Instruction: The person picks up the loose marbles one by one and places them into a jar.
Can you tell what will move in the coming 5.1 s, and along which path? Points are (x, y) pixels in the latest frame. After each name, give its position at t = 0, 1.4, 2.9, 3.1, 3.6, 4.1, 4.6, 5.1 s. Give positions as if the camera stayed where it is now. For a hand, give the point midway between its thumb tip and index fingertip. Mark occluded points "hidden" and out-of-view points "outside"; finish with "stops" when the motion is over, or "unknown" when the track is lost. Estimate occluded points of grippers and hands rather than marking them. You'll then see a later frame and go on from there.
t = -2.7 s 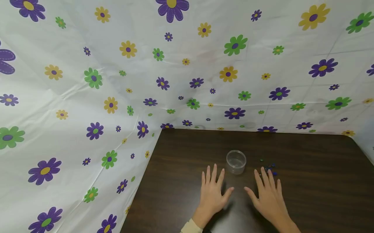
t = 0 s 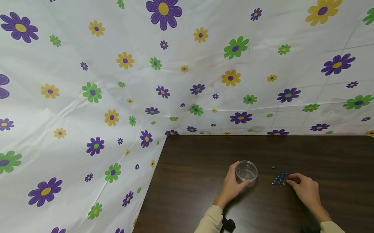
dark blue marble: (288, 181) (287, 181) (269, 170) (262, 167) (252, 167) (251, 168) (251, 167) (243, 175)
right hand: (293, 180) (292, 181) (274, 170) (266, 168) (257, 168) stops

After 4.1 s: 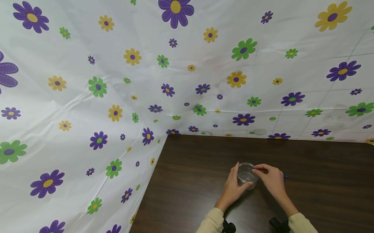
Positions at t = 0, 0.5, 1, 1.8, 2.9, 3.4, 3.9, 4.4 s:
dark blue marble: (252, 170) (252, 169) (244, 176) hidden hidden hidden hidden hidden
right hand: (257, 170) (257, 170) (256, 169) (257, 170) (273, 171) (287, 173) (292, 174) (292, 175)

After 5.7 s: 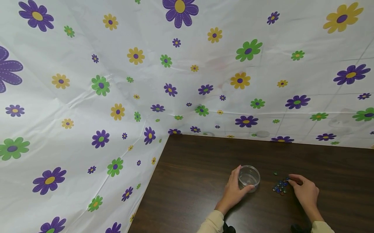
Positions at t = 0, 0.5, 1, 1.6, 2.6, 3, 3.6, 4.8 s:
blue glass marble: (288, 179) (287, 178) (286, 178) (285, 178) (291, 179) (288, 176) (280, 176) (260, 172)
right hand: (295, 179) (293, 178) (292, 179) (292, 179) (298, 179) (294, 177) (284, 176) (263, 171)

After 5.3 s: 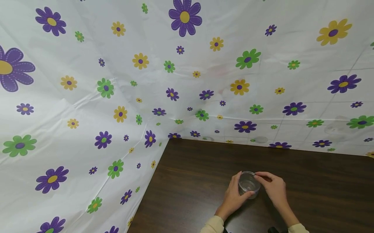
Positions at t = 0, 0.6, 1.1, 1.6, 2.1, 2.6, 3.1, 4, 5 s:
blue glass marble: (255, 175) (251, 176) (251, 175) (255, 186) stops
right hand: (258, 175) (255, 176) (256, 176) (255, 177) (255, 177) (255, 177) (258, 177) (272, 180) (290, 192)

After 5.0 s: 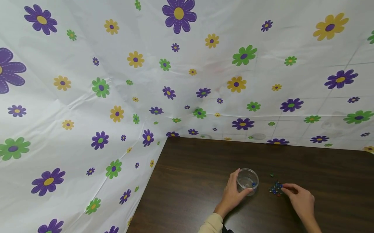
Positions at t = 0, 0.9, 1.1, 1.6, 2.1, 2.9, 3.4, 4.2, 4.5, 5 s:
greenish glass marble: (280, 192) (280, 191) (280, 191) (280, 192) (279, 191) (283, 187) (275, 176) (263, 174) (259, 174) (255, 173)
right hand: (287, 189) (286, 192) (286, 193) (285, 192) (285, 193) (290, 189) (281, 178) (267, 174) (264, 173) (259, 173)

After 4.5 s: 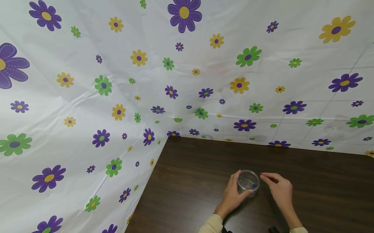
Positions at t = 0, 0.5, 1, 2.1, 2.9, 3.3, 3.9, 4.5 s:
greenish glass marble: (261, 175) (256, 175) (252, 174) (249, 175) (248, 175) (248, 175) hidden hidden
right hand: (266, 175) (260, 174) (256, 175) (253, 176) (253, 175) (252, 175) (256, 174) (264, 175)

